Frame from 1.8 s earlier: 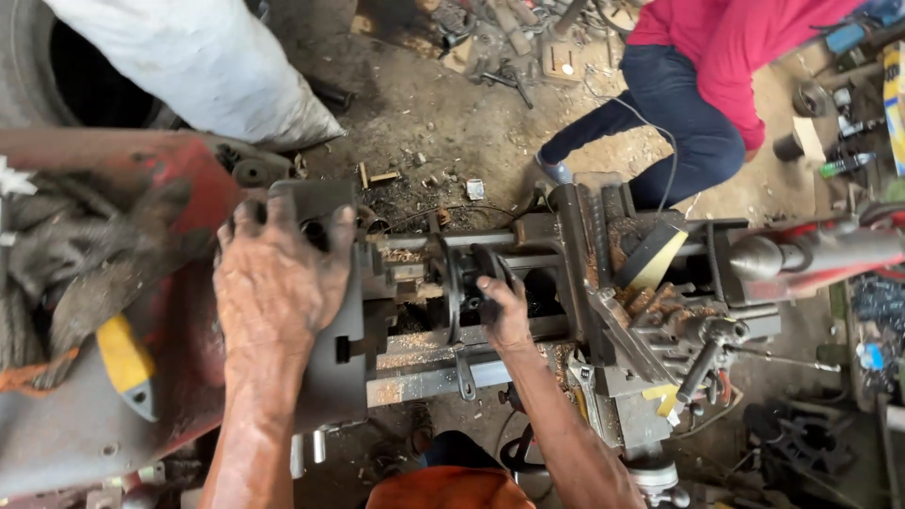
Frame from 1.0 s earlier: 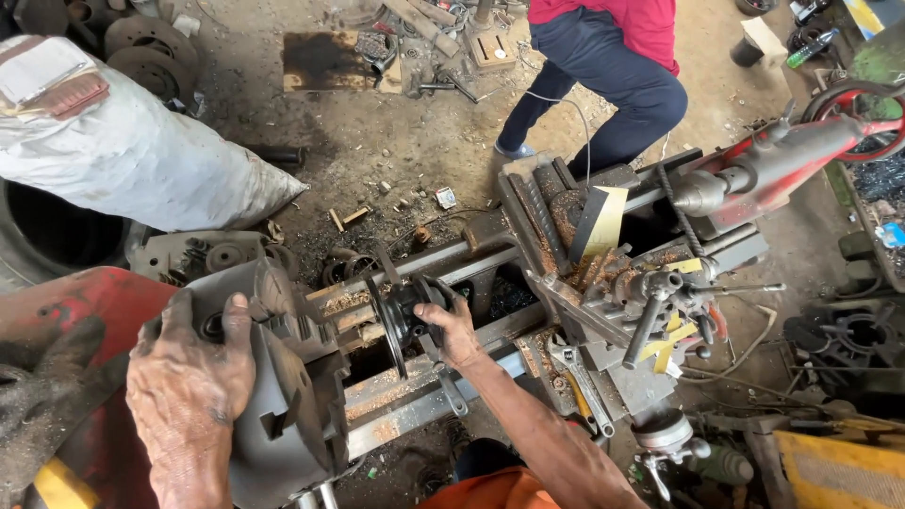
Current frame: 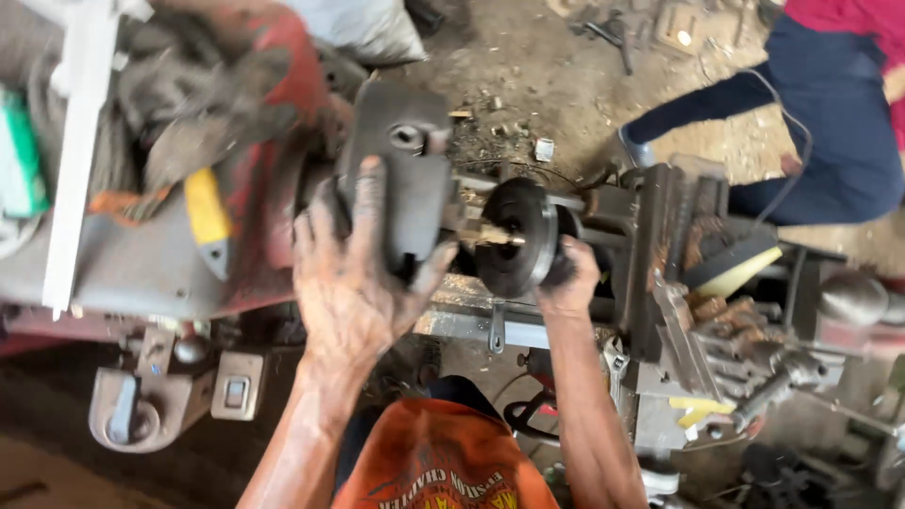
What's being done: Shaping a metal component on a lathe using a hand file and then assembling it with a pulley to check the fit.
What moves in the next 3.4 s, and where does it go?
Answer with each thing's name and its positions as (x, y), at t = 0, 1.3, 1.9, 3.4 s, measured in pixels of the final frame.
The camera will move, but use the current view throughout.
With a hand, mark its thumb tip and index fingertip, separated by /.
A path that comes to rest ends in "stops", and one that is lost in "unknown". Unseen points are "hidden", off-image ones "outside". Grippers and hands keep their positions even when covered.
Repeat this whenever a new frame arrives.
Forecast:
left hand: (449, 253)/(372, 162) (442, 259)/(367, 172) (450, 242)/(370, 160) (464, 242)/(391, 160)
right hand: (566, 243)/(556, 233) (567, 245)/(561, 246) (556, 244)/(552, 221) (554, 237)/(561, 212)

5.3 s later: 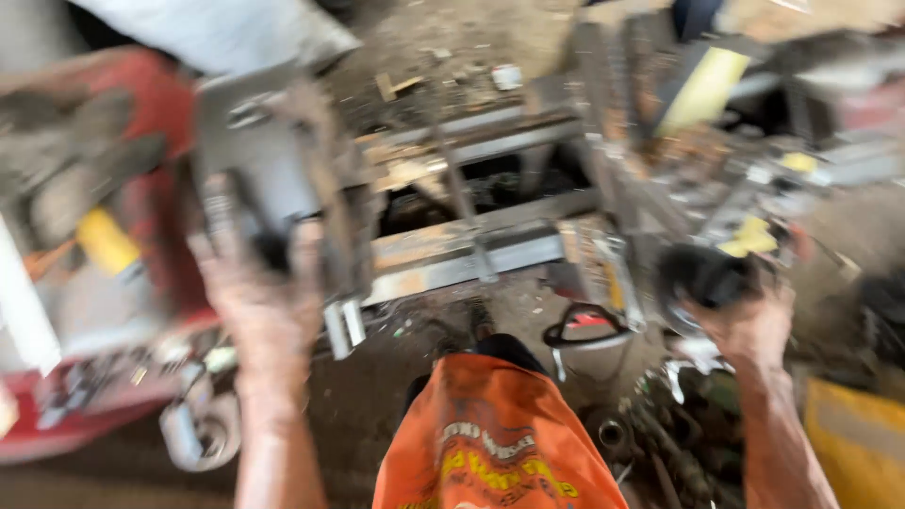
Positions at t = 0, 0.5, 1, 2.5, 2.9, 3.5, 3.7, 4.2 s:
blue-grey switch lever: (188, 431) (170, 437) (165, 466) stops
left hand: (314, 232)/(216, 186) (190, 428)/(168, 443) (279, 416)/(274, 404) (472, 207)/(454, 205) (464, 213)/(457, 218) (478, 297)/(476, 306) (456, 343)/(453, 352) (199, 480)/(189, 471)

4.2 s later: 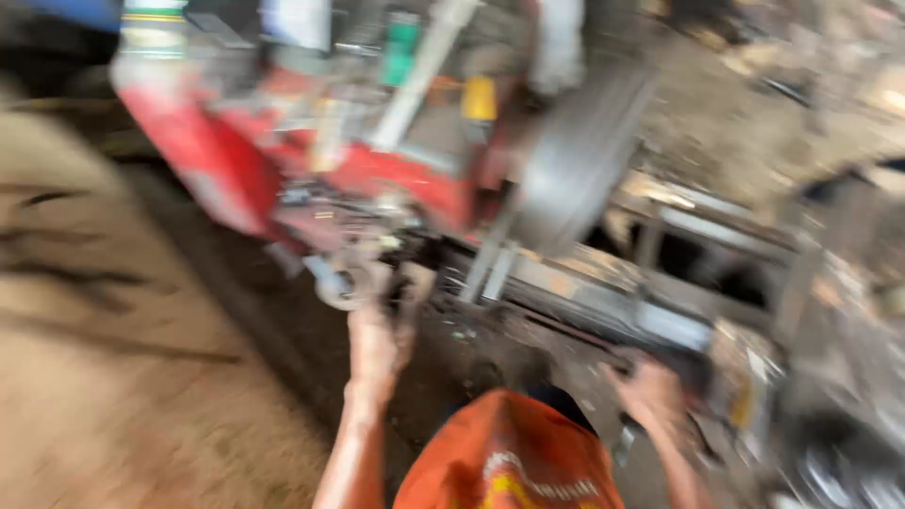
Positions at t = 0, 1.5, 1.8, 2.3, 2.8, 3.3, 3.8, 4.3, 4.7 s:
black metal pulley: (846, 464) outside outside outside (832, 475) (855, 476) (868, 485) stops
yellow-backed sandpaper strip: hidden outside outside (889, 445) (651, 398) (626, 370) (629, 367) (630, 269) (641, 252)
left hand: (416, 285)/(413, 274) (851, 472)/(866, 467) (844, 454)/(820, 460) (841, 492)/(826, 448) (637, 424)/(624, 422) (613, 395)/(607, 399) (608, 396)/(602, 397) (610, 290)/(611, 300) (616, 271)/(617, 285)
right hand: (605, 368)/(616, 362) outside outside outside (846, 507)/outside (840, 485)/outside (618, 380)/(619, 385) (692, 314)/(703, 309) (686, 332)/(693, 331)

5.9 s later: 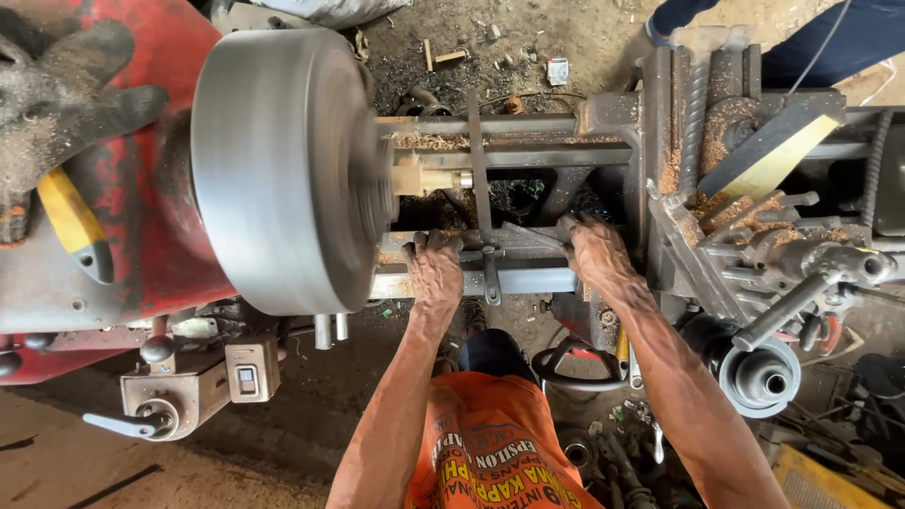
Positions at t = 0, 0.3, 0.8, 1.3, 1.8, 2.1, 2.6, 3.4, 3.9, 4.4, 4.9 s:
flat hand file with grey handle: (482, 198) (482, 198) (484, 211) (465, 250) (469, 202) (461, 206) (461, 206) (461, 206) (461, 206) (461, 206) (468, 204)
yellow-backed sandpaper strip: (534, 238) (523, 217) (505, 176) (476, 196) (510, 232) (468, 261) (384, 294) (385, 285) (400, 242) (421, 241) (510, 259)
left hand: (455, 247)/(452, 263) (474, 239)/(464, 244) (493, 219)/(480, 225) (464, 245)/(474, 260) (478, 222)/(474, 235) (464, 315)/(460, 305) (390, 306)/(413, 313) (386, 318)/(406, 332) (402, 355)/(410, 379) (445, 334)/(442, 342) (476, 222)/(471, 226)
right hand: (563, 254)/(563, 233) (548, 227)/(542, 218) (499, 179)/(521, 177) (461, 207)/(479, 204) (506, 218)/(518, 225) (467, 264)/(476, 263) (389, 288)/(404, 279) (385, 292)/(396, 290) (397, 253)/(406, 252) (428, 246)/(431, 248) (507, 251)/(509, 252)

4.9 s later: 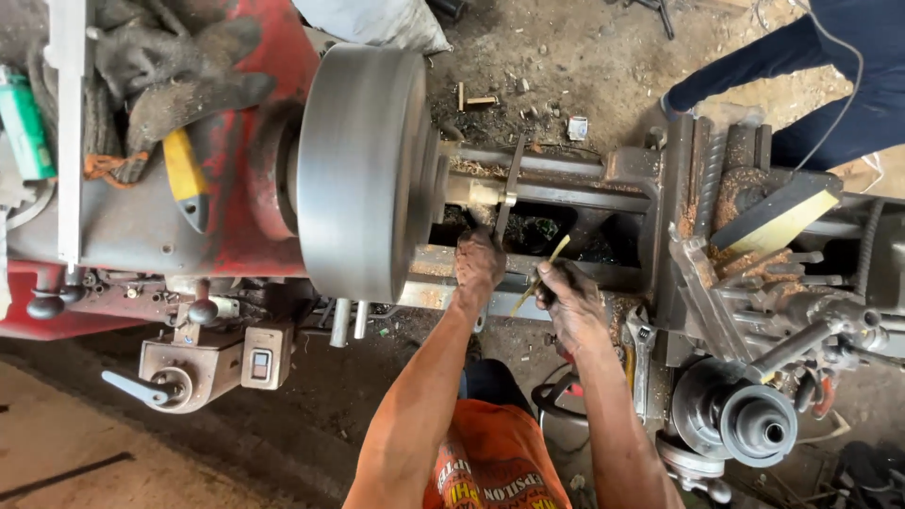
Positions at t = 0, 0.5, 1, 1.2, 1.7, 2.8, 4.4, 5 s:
flat hand file with grey handle: (502, 223) (493, 275) (497, 277) (500, 274) (501, 260) (509, 219) (506, 228) (505, 226)
left hand: (504, 243)/(499, 246) (488, 291)/(487, 306) (498, 281)/(514, 296) (504, 275)/(519, 293) (504, 260)/(520, 282) (507, 208)/(517, 228) (511, 229)/(509, 231) (512, 223)/(519, 240)
right hand: (540, 266)/(540, 269) (502, 239)/(510, 230) (497, 229)/(509, 226) (493, 217)/(510, 216) (498, 204)/(514, 205) (516, 209)/(515, 213) (501, 196)/(513, 211) (510, 212)/(507, 213)

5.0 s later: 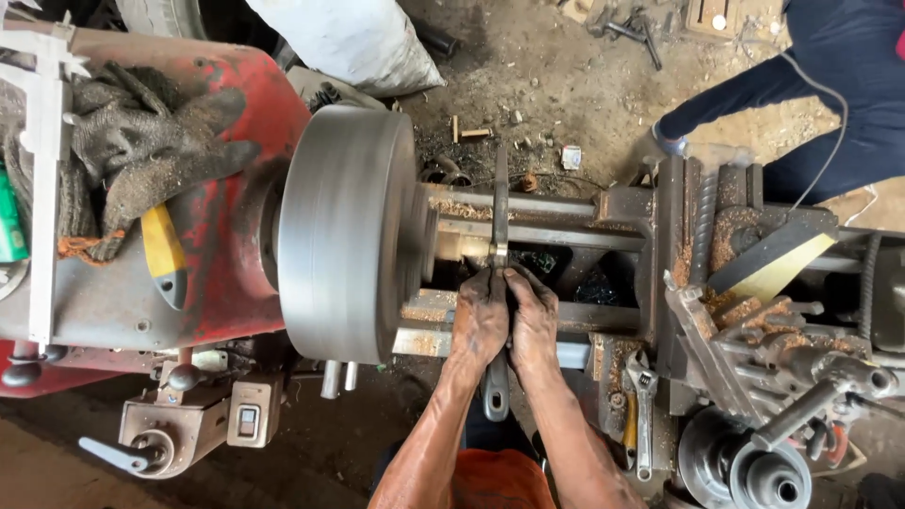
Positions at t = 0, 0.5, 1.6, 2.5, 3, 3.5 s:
flat hand file with grey handle: (498, 279) (501, 285) (500, 285) (502, 306) (503, 301) (503, 332)
left hand: (507, 270)/(514, 286) (502, 273)/(512, 295) (503, 273)/(513, 293) (505, 297)/(514, 315) (507, 294)/(517, 311) (506, 324)/(515, 339)
right hand: (503, 264)/(500, 263) (500, 271)/(499, 269) (496, 267)/(497, 268) (497, 297)/(496, 297) (500, 293)/(497, 290) (490, 317)/(500, 320)

